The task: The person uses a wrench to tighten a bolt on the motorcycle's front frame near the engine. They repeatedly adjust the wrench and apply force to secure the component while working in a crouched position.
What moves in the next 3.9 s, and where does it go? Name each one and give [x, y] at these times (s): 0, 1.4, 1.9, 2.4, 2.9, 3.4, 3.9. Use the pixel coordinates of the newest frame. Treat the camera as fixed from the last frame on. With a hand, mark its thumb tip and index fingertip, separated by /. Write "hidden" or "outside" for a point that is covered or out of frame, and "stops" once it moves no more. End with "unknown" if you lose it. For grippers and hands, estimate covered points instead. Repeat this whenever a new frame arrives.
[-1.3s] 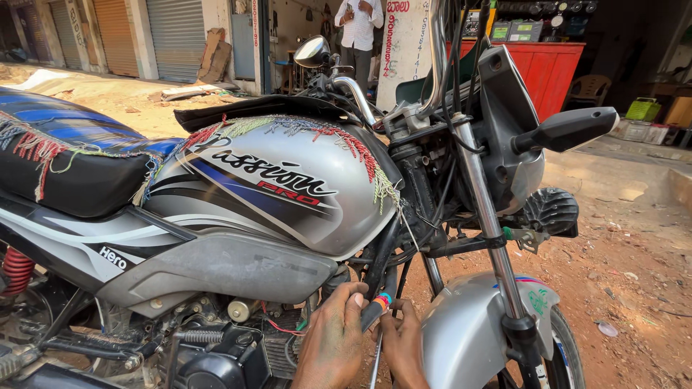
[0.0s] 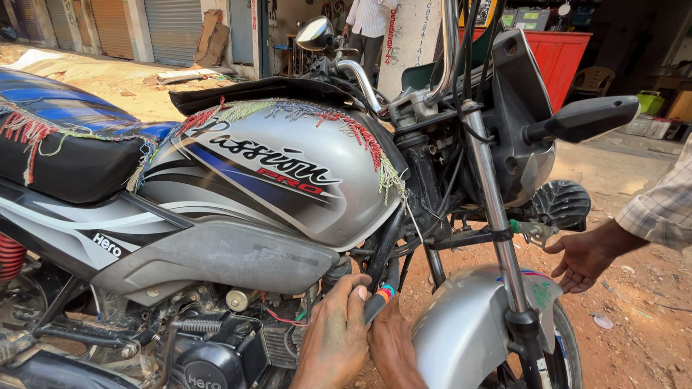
silver ring wrench: hidden [401, 351] [421, 333] [393, 338] [397, 345] [400, 352] hidden
left hand: [359, 287]/[364, 281] [361, 282]/[366, 277] [359, 270]/[366, 264] [358, 279]/[364, 274] [358, 290]/[362, 284] [354, 285]/[359, 277] [357, 283]/[363, 276]
right hand: [376, 312]/[392, 297] [395, 292]/[391, 282] [396, 287]/[389, 292] [393, 293]/[389, 284] [384, 311]/[397, 292] [388, 294]/[386, 283] [388, 297]/[385, 304]

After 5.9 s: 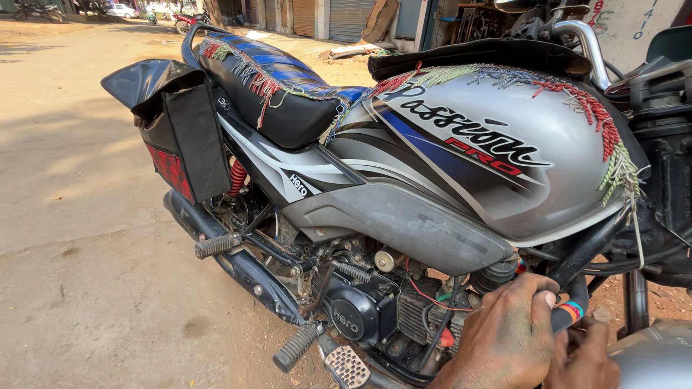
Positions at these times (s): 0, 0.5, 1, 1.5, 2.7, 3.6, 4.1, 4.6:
silver ring wrench: [554, 365] [567, 379] [537, 380] [518, 375] [536, 380] [556, 383] [571, 363] hidden
left hand: [547, 295]/[547, 292] [525, 286]/[528, 280] [536, 292]/[541, 284] [536, 290]/[537, 285] [537, 290]/[538, 283] [534, 295]/[537, 291] [534, 283]/[537, 280] [539, 292]/[538, 284]
right hand: [551, 327]/[578, 325] [560, 304]/[547, 306] [558, 328]/[547, 307] [533, 329]/[546, 309] [547, 327]/[551, 306] [562, 323]/[550, 314] [570, 314]/[553, 299] [533, 329]/[568, 309]

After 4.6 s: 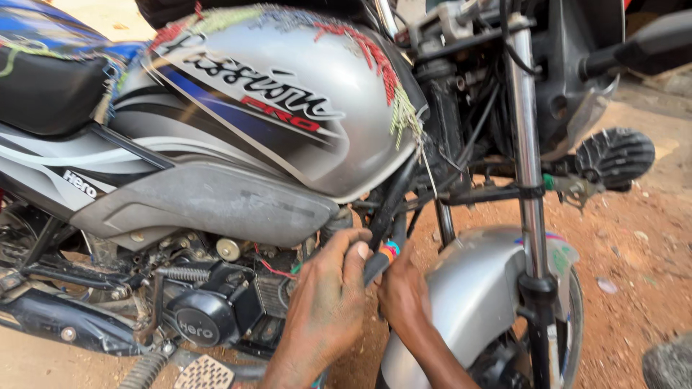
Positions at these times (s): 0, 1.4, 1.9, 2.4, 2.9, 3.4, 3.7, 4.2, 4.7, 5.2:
silver ring wrench: hidden hidden [399, 319] [390, 302] [405, 294] [419, 285] [416, 295] [412, 311] [373, 315] [390, 318]
right hand: [381, 271]/[404, 245] [369, 273]/[381, 255] [396, 252]/[391, 244] [398, 249]/[396, 242] [391, 251]/[401, 247] [404, 239]/[398, 243] [380, 251]/[398, 240] [403, 247]/[397, 246] [389, 262]/[396, 249] [396, 252]/[398, 250]

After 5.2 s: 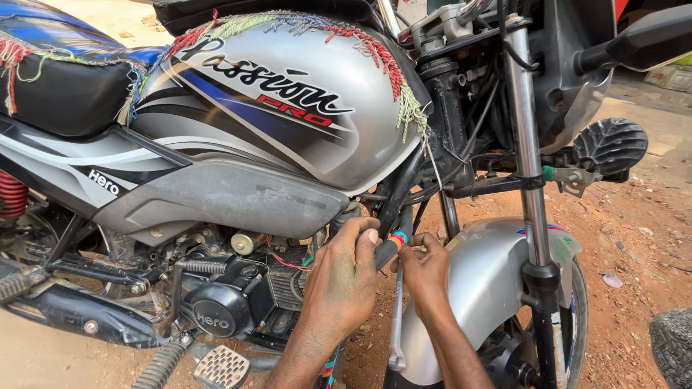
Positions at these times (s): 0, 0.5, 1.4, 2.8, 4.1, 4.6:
silver ring wrench: [398, 308] [422, 290] hidden [412, 307] [408, 302] [428, 279]
right hand: [403, 245]/[404, 243] [404, 237]/[400, 239] [402, 242]/[418, 232] [403, 243]/[397, 253] [409, 237]/[400, 242] [412, 231]/[400, 239]

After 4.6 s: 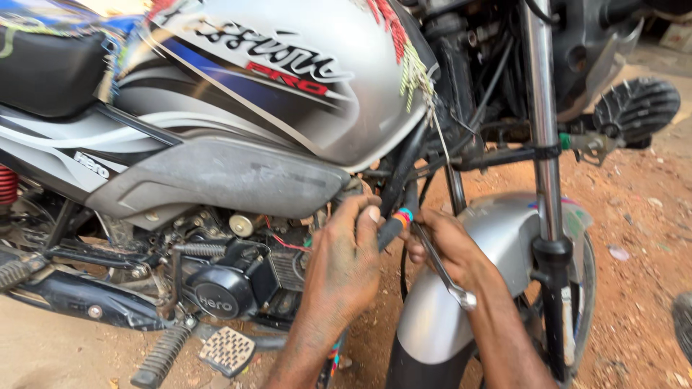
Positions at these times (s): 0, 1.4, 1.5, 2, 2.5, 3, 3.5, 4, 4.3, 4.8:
silver ring wrench: [438, 263] [413, 272] [418, 263] [433, 246] [424, 257] [430, 264] [426, 260] [425, 283] [423, 281] [421, 267]
round black horn: hidden hidden hidden outside outside outside [399, 308] [398, 266] [399, 260] [404, 248]
small metal bolt: hidden hidden hidden hidden [428, 217] [433, 227] [409, 223] [403, 233] [402, 227] hidden
left hand: [370, 208]/[373, 204] [377, 215]/[377, 206] [374, 212]/[369, 198] outside outside outside [405, 293]/[374, 277] [420, 267]/[387, 240] [420, 263]/[387, 237] [416, 256]/[387, 225]
right hand: [419, 211]/[406, 221] [405, 211]/[403, 220] [407, 205]/[404, 214] [440, 192]/[428, 200] [438, 210]/[424, 222] [447, 228]/[431, 224] [422, 220]/[414, 219] [417, 225]/[406, 230] [412, 228]/[406, 226] [408, 214]/[410, 210]

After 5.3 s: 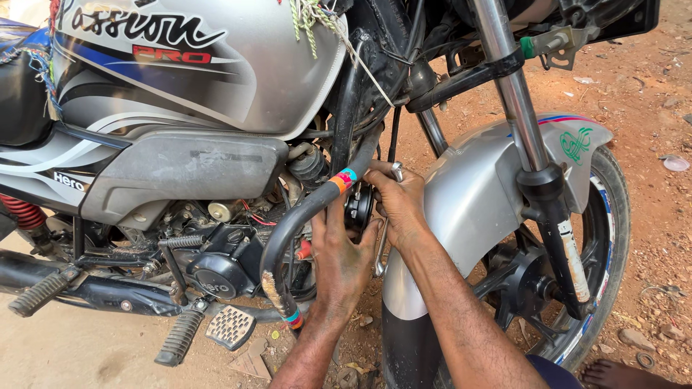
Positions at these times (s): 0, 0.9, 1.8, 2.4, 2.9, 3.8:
silver ring wrench: [386, 220] [387, 172] [388, 171] [382, 168] [385, 186] [390, 216]
left hand: [378, 224]/[342, 185] [367, 218]/[339, 191] [376, 220]/[348, 198] [370, 218]/[341, 201] [357, 206]/[329, 199] [357, 211]/[337, 202]
right hand: [368, 174]/[364, 167] [368, 167]/[364, 170] [373, 168]/[369, 182] [365, 171]/[359, 183] [364, 167]/[363, 178] [369, 159]/[364, 173]

